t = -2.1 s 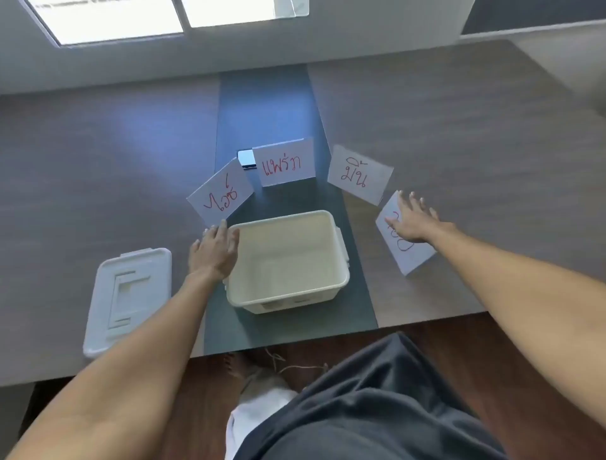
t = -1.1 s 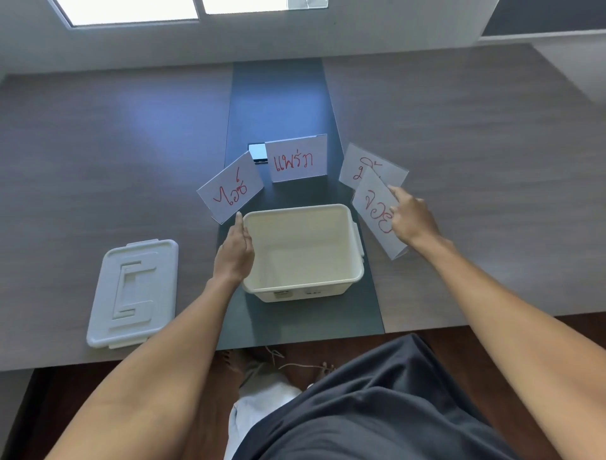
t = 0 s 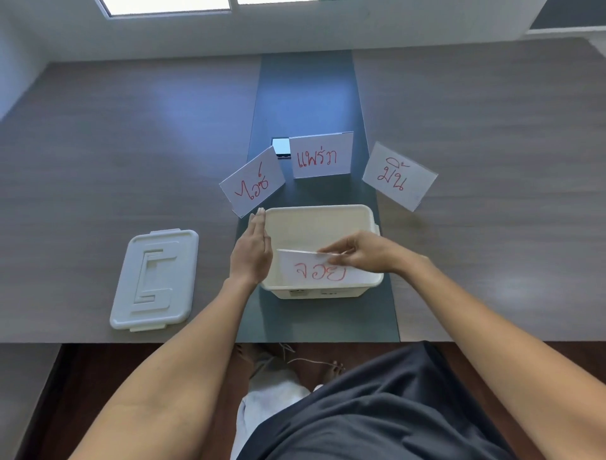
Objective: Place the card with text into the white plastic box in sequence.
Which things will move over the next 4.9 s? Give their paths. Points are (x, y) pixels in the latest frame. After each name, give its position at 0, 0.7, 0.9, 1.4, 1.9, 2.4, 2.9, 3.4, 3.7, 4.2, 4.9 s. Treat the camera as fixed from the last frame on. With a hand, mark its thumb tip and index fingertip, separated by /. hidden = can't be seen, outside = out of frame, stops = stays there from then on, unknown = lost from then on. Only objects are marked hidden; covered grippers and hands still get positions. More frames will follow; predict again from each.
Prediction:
white card with red text มิ้น: (399, 176) (399, 176) (399, 176) (399, 176) (390, 179) (376, 142) (334, 191) (327, 255) (320, 267) (325, 268) (325, 268)
left hand: (263, 231)/(263, 209) (263, 227)/(263, 204) (265, 223)/(263, 201) (267, 222)/(267, 197) stops
right hand: (331, 260)/(319, 252) (345, 211)/(336, 207) (372, 178)/(362, 172) (400, 183)/(408, 152) (408, 183)/(404, 165) (396, 134)/(389, 125) (358, 176)/(347, 164) (342, 244)/(329, 240) (344, 263)/(326, 266) (331, 186)/(325, 167) (328, 153)/(325, 129)

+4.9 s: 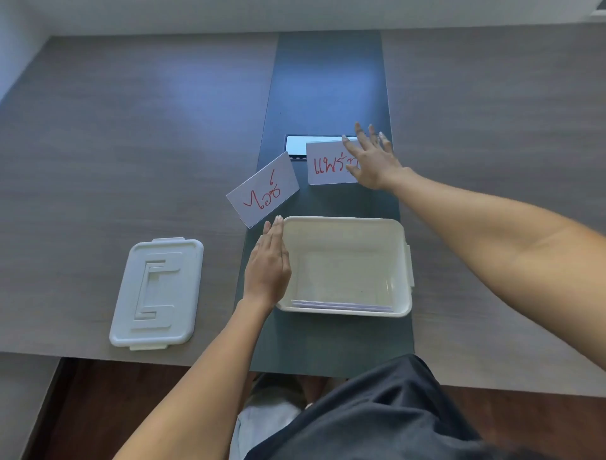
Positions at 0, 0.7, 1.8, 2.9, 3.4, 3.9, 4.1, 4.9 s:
white card with red text แพร่วา: (335, 163) (338, 171) (344, 226) (340, 300) stops
white card with red text ไอซ์: (262, 190) (262, 190) (262, 190) (262, 190) (262, 190) (262, 190) (262, 190) (280, 191)
right hand: (350, 165)/(348, 136) (371, 165)/(357, 164) (374, 208)/(361, 209) (351, 276)/(344, 270) (321, 191)/(319, 164) (288, 179)/(282, 150) (273, 181)/(262, 148) (306, 171)/(292, 174)

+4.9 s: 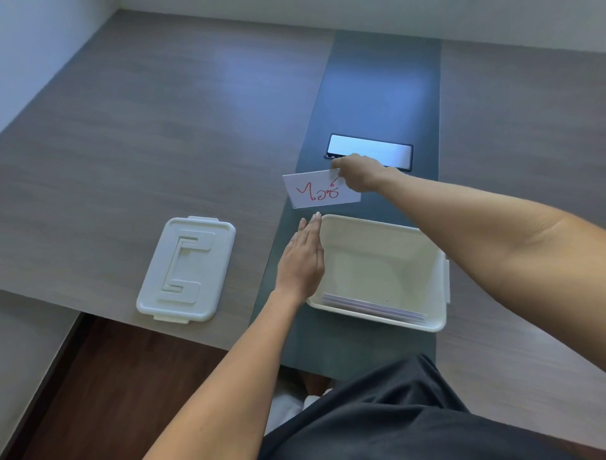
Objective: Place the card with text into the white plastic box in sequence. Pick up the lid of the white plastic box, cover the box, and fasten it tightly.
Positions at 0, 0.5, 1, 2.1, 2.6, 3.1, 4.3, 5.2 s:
white card with red text ไอซ์: (322, 188) (372, 184) (388, 194) (368, 301) (372, 298) stops
white plastic box lid: (187, 268) (187, 268) (187, 268) (187, 268) (187, 268) (187, 268) (182, 272) (219, 206)
left hand: (316, 240)/(317, 215) (314, 239)/(317, 215) (316, 239)/(318, 215) (316, 239)/(318, 213) (325, 237)/(310, 206) (218, 250)/(193, 222) (157, 310)/(154, 308) (164, 227)/(166, 234)
right hand: (352, 171)/(336, 173) (407, 172)/(390, 168) (435, 184)/(420, 179) (400, 300)/(384, 293) (365, 232)/(370, 197) (289, 215)/(290, 182) (194, 241)/(201, 215) (258, 155)/(267, 160)

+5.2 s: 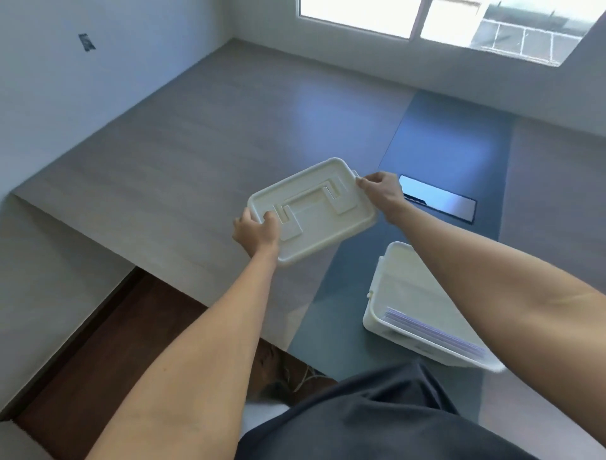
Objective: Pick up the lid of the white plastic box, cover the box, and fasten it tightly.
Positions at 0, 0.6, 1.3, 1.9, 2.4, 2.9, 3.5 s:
white plastic box lid: (312, 211) (439, 256) (448, 301) (445, 301) (443, 302) (444, 300) (445, 287)
left hand: (266, 217)/(263, 223) (370, 216)/(378, 215) (390, 267)/(382, 250) (391, 266)/(383, 273) (389, 264)/(380, 271) (393, 264)/(389, 269) (392, 249)/(384, 252)
right hand: (356, 176)/(359, 182) (503, 252)/(508, 263) (513, 308)/(515, 323) (509, 312)/(500, 319) (506, 314)/(497, 321) (502, 313)/(506, 319) (507, 303)/(503, 306)

